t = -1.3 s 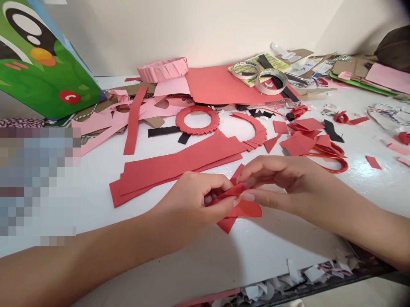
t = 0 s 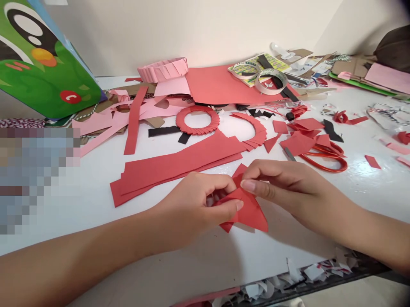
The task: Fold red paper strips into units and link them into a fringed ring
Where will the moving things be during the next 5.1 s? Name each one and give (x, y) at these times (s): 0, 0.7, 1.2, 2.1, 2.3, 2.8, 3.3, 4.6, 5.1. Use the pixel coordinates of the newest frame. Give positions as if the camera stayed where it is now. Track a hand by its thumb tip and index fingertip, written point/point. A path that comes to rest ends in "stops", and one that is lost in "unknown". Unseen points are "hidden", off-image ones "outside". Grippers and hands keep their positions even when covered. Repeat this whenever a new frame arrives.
folded red paper unit: (247, 207) (243, 199) (242, 192) (250, 203) (253, 198) (248, 176) (224, 172) (220, 165) (217, 162)
long silver metal blade: (290, 155) (290, 155) (290, 155) (290, 155) (290, 155) (290, 155) (290, 155) (308, 158) (324, 165)
left hand: (243, 204)/(229, 219) (244, 194)/(224, 205) (239, 185)/(221, 199) (247, 194)/(226, 221) (246, 188)/(225, 225) (225, 160)/(227, 209) (233, 169)/(213, 186) (233, 174)/(206, 187) (234, 175)/(223, 196)
right hand: (237, 182)/(243, 200) (234, 182)/(266, 204) (235, 180)/(272, 199) (241, 180)/(258, 206) (245, 170)/(264, 197) (257, 159)/(262, 180) (240, 173)/(232, 168) (350, 167)/(310, 170) (294, 172)/(287, 175)

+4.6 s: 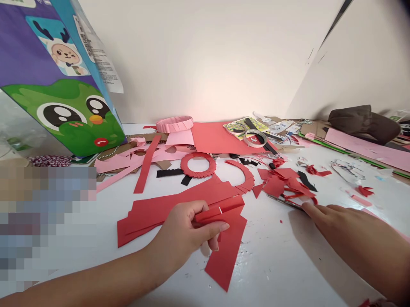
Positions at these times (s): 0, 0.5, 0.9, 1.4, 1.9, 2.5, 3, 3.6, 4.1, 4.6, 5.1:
folded red paper unit: (219, 211) (217, 208) (218, 211) (219, 213) (221, 211) (228, 235) (225, 238) (224, 240) (216, 230) (212, 238) (214, 239)
long silver metal blade: (296, 205) (313, 213) stops
left hand: (230, 220)/(207, 230) (230, 221)/(222, 240) (229, 223)/(216, 234) (228, 226)/(224, 241) (226, 213)/(220, 242) (228, 224)/(203, 245) (221, 219)/(205, 238) (219, 220)/(205, 239) (215, 205)/(207, 230) (214, 211)/(212, 233) (212, 209)/(208, 233)
right hand: (329, 218)/(299, 218) (281, 220)/(276, 223) (216, 218)/(220, 243) (228, 202)/(234, 229) (228, 201)/(244, 227) (222, 214)/(225, 222) (222, 222)/(231, 230) (227, 221)/(224, 226) (229, 226)/(209, 202) (233, 226)/(210, 208) (234, 230)/(209, 213)

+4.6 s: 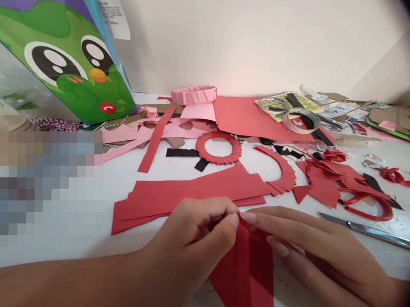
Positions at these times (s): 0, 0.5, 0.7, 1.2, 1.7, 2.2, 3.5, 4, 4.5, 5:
folded red paper unit: (236, 260) (238, 261) (240, 261) (241, 263) (244, 273) (256, 288) (261, 243) (260, 239) (266, 232) (264, 232)
left hand: (240, 216)/(233, 247) (238, 211)/(228, 248) (236, 212)/(228, 249) (240, 222)/(232, 252) (252, 230)/(240, 269) (259, 257)/(246, 286) (257, 225)/(247, 246) (257, 223)/(252, 235) (250, 219)/(246, 235) (253, 222)/(251, 242)
right hand: (268, 244)/(241, 216) (268, 249)/(234, 220) (272, 249)/(234, 226) (270, 251)/(234, 229) (274, 235)/(261, 236) (259, 250)/(263, 278) (255, 225)/(261, 248) (257, 220)/(273, 256) (264, 220)/(255, 230) (265, 216)/(256, 226)

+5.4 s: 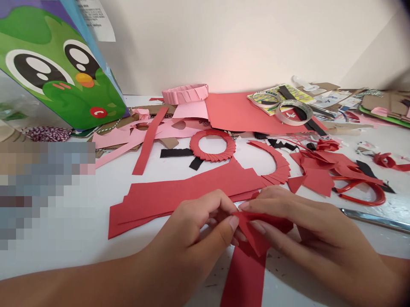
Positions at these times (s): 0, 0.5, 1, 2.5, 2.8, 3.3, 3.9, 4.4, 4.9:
folded red paper unit: (258, 229) (253, 223) (253, 223) (250, 222) (261, 211) (264, 201) (266, 206) (262, 208) (264, 203)
left hand: (242, 217)/(241, 236) (243, 215)/(240, 230) (241, 213)/(236, 233) (238, 201)/(237, 223) (234, 200)/(234, 220) (244, 207)/(245, 214) (251, 224)/(243, 255) (247, 225)/(241, 246) (248, 227)/(246, 229)
right hand: (258, 218)/(241, 219) (257, 211)/(239, 213) (258, 214)/(242, 217) (265, 217)/(237, 223) (274, 210)/(259, 181) (252, 205)/(250, 175) (255, 213)/(252, 178) (253, 210)/(250, 179) (251, 204)/(250, 176)

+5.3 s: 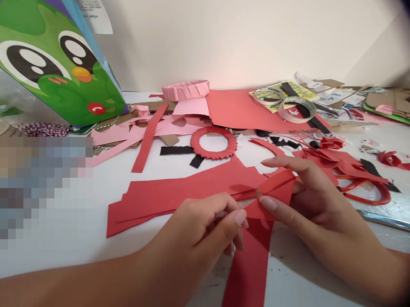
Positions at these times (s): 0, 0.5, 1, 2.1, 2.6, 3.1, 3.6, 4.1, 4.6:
folded red paper unit: (272, 196) (273, 197) (273, 195) (265, 200) (269, 210) (270, 218) (263, 206) (265, 198) (255, 196)
left hand: (245, 210)/(238, 243) (251, 219)/(244, 241) (257, 205)/(248, 224) (251, 235)/(241, 255) (249, 240)/(229, 261) (248, 242)/(226, 268) (257, 235)/(230, 255) (253, 221)/(224, 250) (253, 208)/(229, 195)
right hand: (258, 193)/(261, 168) (253, 203)/(259, 167) (253, 198)/(260, 165) (256, 208)/(260, 170) (254, 218)/(260, 182) (252, 226)/(244, 183) (243, 215)/(244, 226) (246, 216)/(248, 224) (249, 215)/(238, 185)

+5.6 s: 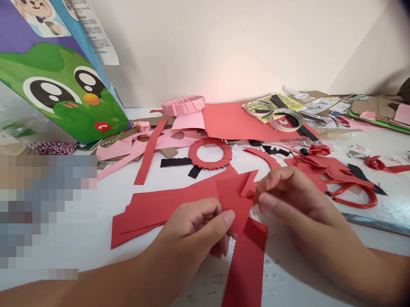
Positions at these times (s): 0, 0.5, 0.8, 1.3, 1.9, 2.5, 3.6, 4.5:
folded red paper unit: (237, 198) (240, 199) (237, 198) (239, 199) (236, 201) (237, 203) (234, 201) (225, 208)
left hand: (238, 211)/(225, 245) (237, 224)/(229, 254) (241, 229)/(232, 259) (240, 232)/(231, 261) (241, 235)/(232, 265) (247, 232)/(233, 262) (244, 226)/(227, 267) (233, 197)/(230, 209)
right hand: (260, 191)/(267, 200) (242, 224)/(246, 233) (247, 223)/(255, 235) (243, 222)/(255, 231) (244, 223)/(259, 223) (246, 223)/(250, 214) (237, 221)/(250, 227) (236, 225)/(243, 223)

